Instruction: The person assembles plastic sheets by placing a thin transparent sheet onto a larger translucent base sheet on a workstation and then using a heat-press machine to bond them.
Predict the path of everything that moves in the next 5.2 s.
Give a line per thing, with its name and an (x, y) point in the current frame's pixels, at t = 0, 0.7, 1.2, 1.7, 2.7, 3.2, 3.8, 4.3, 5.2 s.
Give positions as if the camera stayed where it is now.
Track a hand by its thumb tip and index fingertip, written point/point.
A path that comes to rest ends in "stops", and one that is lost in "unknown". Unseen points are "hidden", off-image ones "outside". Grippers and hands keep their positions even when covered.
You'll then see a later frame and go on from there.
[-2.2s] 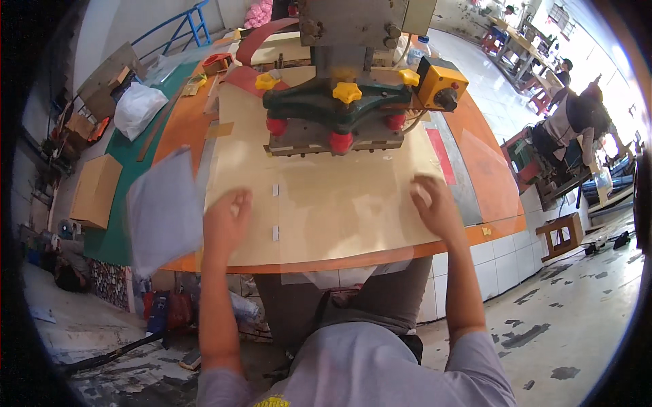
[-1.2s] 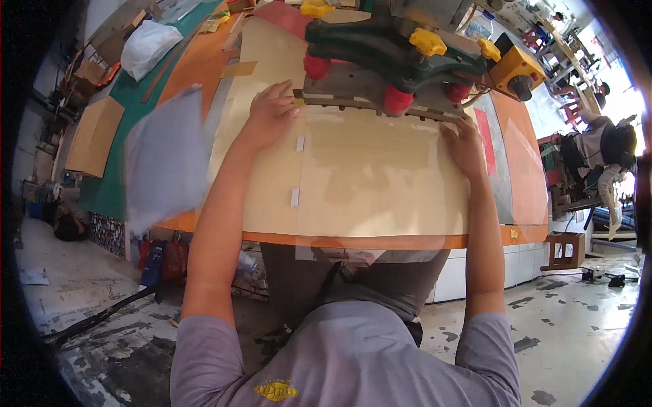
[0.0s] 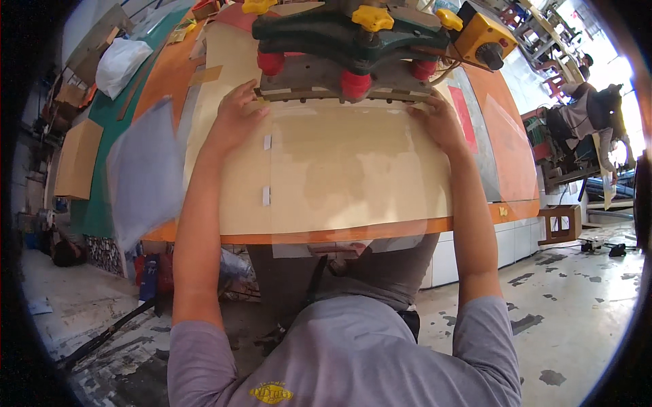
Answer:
thin transparent plastic sheet: (346, 180) (347, 180) (348, 183) (346, 183) (347, 166) (349, 165) (347, 165) (348, 164) (348, 170)
left hand: (265, 107)/(258, 89) (260, 126)/(271, 111) (260, 139)/(261, 126) (313, 161)/(311, 127) (297, 207)/(288, 169) unknown
right hand: (409, 107)/(412, 92) (421, 113)/(412, 110) (434, 114)/(432, 111) (373, 155)/(374, 125) (413, 183)/(411, 155) stops

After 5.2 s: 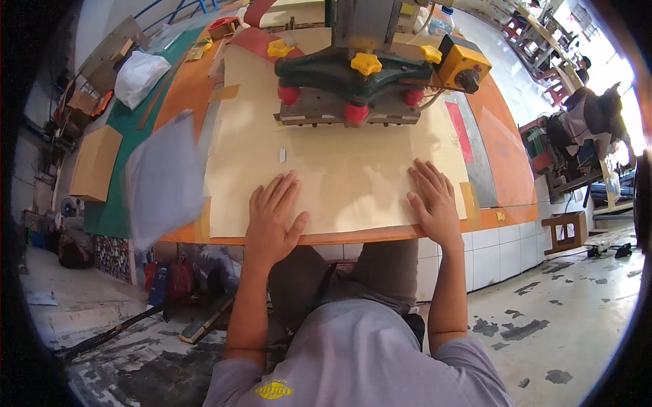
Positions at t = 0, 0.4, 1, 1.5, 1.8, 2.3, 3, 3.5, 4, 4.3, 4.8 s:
thin transparent plastic sheet: (354, 180) (354, 180) (352, 179) (352, 179) (352, 179) (352, 179) (352, 179) (373, 229) (516, 167) (487, 204) (454, 218)
left hand: (304, 210)/(297, 179) (304, 210)/(295, 179) (284, 234)/(272, 209) (281, 239)/(275, 213) (281, 239)/(276, 214) (280, 239)/(276, 214) (278, 237)/(272, 213) (280, 238)/(275, 214) (281, 234)/(272, 213) (386, 249)/(365, 198) (397, 228)/(396, 227)
right hand: (409, 192)/(414, 168) (409, 193)/(413, 169) (390, 240)/(399, 201) (402, 222)/(404, 207) (405, 220)/(402, 208) (391, 225)/(380, 205) (405, 250)/(399, 214) (429, 247)/(422, 233) (572, 179)/(568, 165) (566, 197)/(560, 177) (536, 188)/(528, 184)

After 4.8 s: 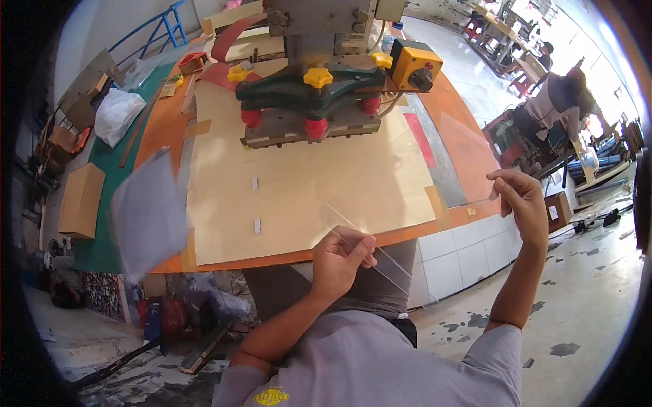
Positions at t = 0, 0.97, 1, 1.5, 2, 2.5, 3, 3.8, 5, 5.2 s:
thin transparent plastic sheet: (418, 219) (486, 139) (481, 138) (470, 160) stops
thin transparent plastic sheet: hidden hidden hidden hidden hidden (147, 214) (149, 214) (328, 254) (328, 206) (327, 204)
left hand: (368, 237)/(366, 236) (300, 261)/(306, 259) (292, 263)/(297, 260) (170, 240)/(162, 227) (174, 243)/(169, 231) (176, 234)/(170, 228) (139, 221)/(138, 225) (342, 305)/(331, 271) (329, 222)/(314, 190) (327, 223)/(312, 189)
right hand: (497, 177)/(489, 175) (525, 160)/(520, 148) (514, 168)/(510, 158) (473, 200)/(473, 186) (385, 248)/(396, 222) (392, 242)/(402, 220) (392, 242)/(402, 221) (367, 260)/(357, 250) (408, 243)/(394, 220) (404, 238)/(395, 217)

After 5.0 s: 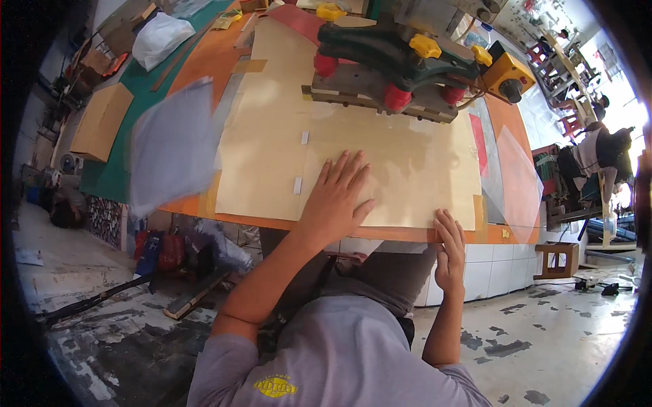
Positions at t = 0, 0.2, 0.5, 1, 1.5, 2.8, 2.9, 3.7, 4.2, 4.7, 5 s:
left hand: (371, 200)/(363, 162) (369, 201)/(363, 161) (313, 190)/(314, 161) unknown
right hand: (440, 246)/(434, 218) (440, 239)/(437, 215) (437, 207)/(440, 184) (429, 199)/(432, 174) unknown

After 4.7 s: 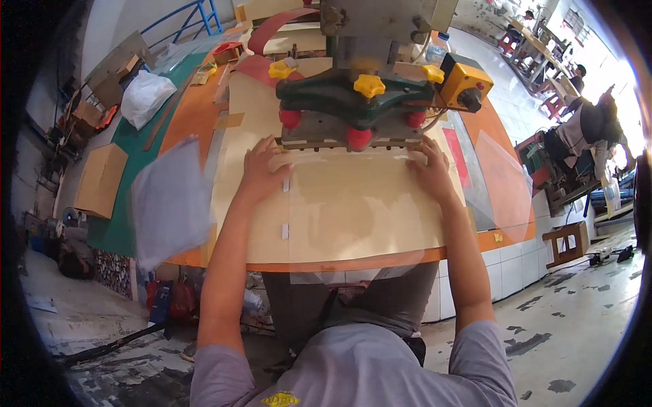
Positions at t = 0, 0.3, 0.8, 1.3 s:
left hand: (288, 164)/(281, 151) (288, 164)/(284, 154) (283, 171)/(285, 159) (292, 236)/(295, 211)
right hand: (407, 161)/(411, 145) (408, 161)/(408, 148) (417, 162)/(412, 158) (422, 217)/(417, 199)

